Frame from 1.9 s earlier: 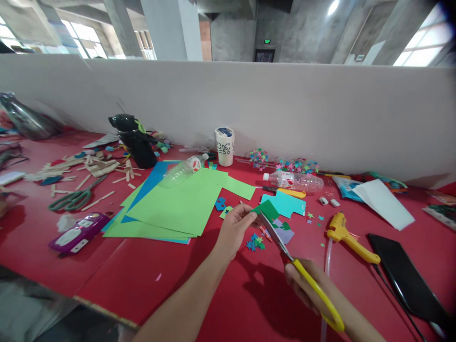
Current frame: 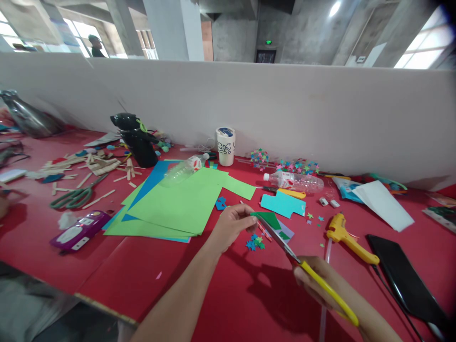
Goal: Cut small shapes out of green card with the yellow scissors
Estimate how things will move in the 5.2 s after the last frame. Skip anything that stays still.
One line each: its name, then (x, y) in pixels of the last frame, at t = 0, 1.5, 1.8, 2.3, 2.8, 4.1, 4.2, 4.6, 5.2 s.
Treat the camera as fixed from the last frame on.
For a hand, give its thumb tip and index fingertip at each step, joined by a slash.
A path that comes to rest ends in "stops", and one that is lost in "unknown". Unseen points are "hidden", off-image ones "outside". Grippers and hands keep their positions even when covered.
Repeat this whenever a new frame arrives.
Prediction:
yellow-handled scissors: (304, 266) (299, 265) (298, 265) (295, 267) stops
dark green card piece: (269, 220) (268, 208) (267, 207) (267, 205) (268, 207) (251, 216) (252, 217) (256, 225) (257, 226)
left hand: (257, 218)/(257, 222) (256, 213)/(255, 217) (257, 214)/(256, 217) (256, 213)/(256, 217) (258, 215)/(257, 220) (246, 206)/(245, 206) (248, 206)/(246, 207) (253, 210)/(251, 215) (256, 214)/(255, 218)
right hand: (290, 269)/(304, 284) (289, 264)/(292, 284) (289, 263)/(289, 284) (279, 262)/(285, 285) (279, 263)/(285, 283) (284, 270)/(282, 290) (285, 269)/(283, 289) (285, 268)/(286, 288) (283, 265)/(285, 289)

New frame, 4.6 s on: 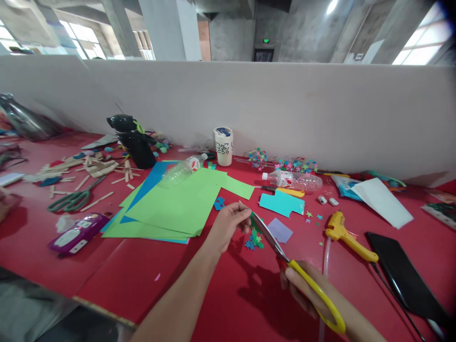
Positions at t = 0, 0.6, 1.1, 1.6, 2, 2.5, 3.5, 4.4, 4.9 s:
dark green card piece: (254, 225) (255, 226) (255, 226) (256, 226) (255, 226) (255, 225) (256, 225) (267, 221) (267, 221)

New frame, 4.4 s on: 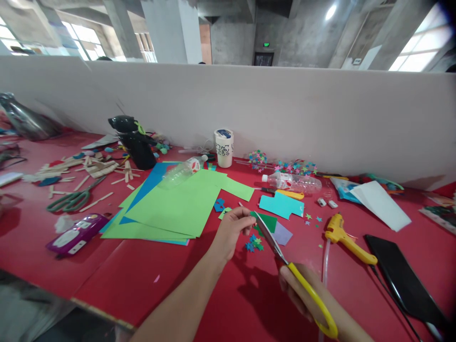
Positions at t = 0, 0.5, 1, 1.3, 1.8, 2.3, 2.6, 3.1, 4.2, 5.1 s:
yellow-handled scissors: (292, 268) (292, 268) (291, 267) (293, 267) (304, 259) (301, 247) (299, 255) (306, 251) (298, 268) (299, 269)
dark green card piece: (267, 223) (267, 223) (266, 225) (263, 227) (265, 230) (280, 251) (284, 258) (287, 249) (281, 247) (281, 247)
left hand: (255, 219)/(252, 221) (256, 218)/(252, 218) (255, 218)/(252, 220) (255, 217)/(252, 219) (259, 224)/(258, 224) (272, 238)/(269, 240) (283, 268)/(284, 268) (287, 257)/(284, 258) (256, 218)/(254, 220) (256, 220)/(253, 222)
right hand: (278, 264)/(283, 289) (278, 264)/(285, 289) (277, 266)/(286, 288) (275, 267)/(287, 285) (286, 260)/(292, 274) (287, 249)/(294, 255) (284, 264)/(290, 267) (288, 254)/(294, 260) (289, 275)/(293, 289) (287, 268)/(298, 289)

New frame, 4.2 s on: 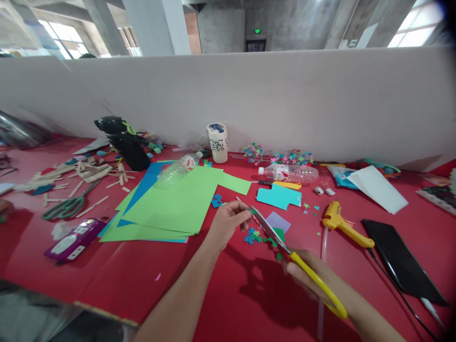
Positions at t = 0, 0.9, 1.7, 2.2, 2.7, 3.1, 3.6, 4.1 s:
right hand: (285, 265)/(291, 277) (284, 258)/(296, 277) (281, 257)/(296, 275) (283, 259)/(287, 272) (278, 255)/(284, 274) (273, 261)/(280, 275) (275, 255)/(281, 275) (276, 255)/(285, 275)

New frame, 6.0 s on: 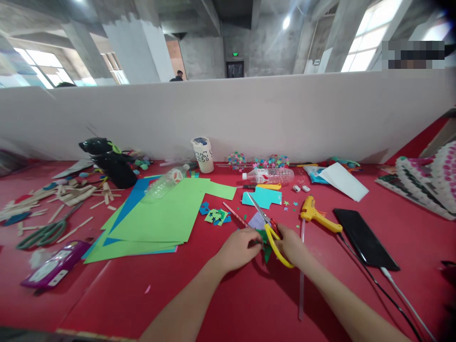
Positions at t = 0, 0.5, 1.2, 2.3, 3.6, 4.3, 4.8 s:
yellow-handled scissors: (269, 231) (279, 235) (280, 232) (274, 246) stops
dark green card piece: (265, 244) (265, 246) (261, 235) (228, 212) (230, 214) stops
left hand: (260, 246)/(263, 247) (262, 237)/(261, 225) (258, 236)/(255, 233) (233, 210)/(230, 209) (238, 217)/(238, 218) stops
right hand: (273, 243)/(275, 238) (267, 236)/(272, 234) (268, 234)/(277, 234) (263, 256)/(278, 263) (264, 251)/(274, 264) (262, 253)/(276, 264) (260, 253)/(275, 264)

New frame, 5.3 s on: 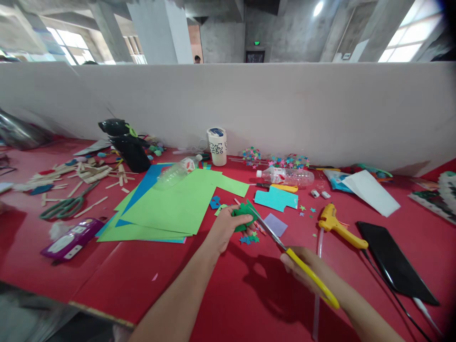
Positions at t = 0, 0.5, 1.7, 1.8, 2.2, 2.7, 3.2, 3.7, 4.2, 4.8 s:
dark green card piece: (245, 215) (249, 215) (251, 217) (250, 217) (247, 213) (248, 204) (248, 203) (242, 203) (244, 199) (246, 199)
left hand: (253, 215)/(253, 218) (253, 215)/(253, 215) (257, 216)/(257, 214) (256, 215)/(256, 214) (251, 212)/(251, 210) (250, 211)/(249, 215) (256, 217)/(256, 211) (251, 210)/(251, 217) (248, 208)/(247, 212) (246, 207)/(246, 213)
right hand: (276, 259)/(291, 272) (283, 257)/(290, 273) (275, 251)/(284, 271) (276, 251)/(284, 270) (277, 251)/(286, 269) (277, 250)/(285, 267) (275, 252)/(282, 269) (269, 258)/(281, 273) (274, 255)/(282, 275) (278, 254)/(285, 275)

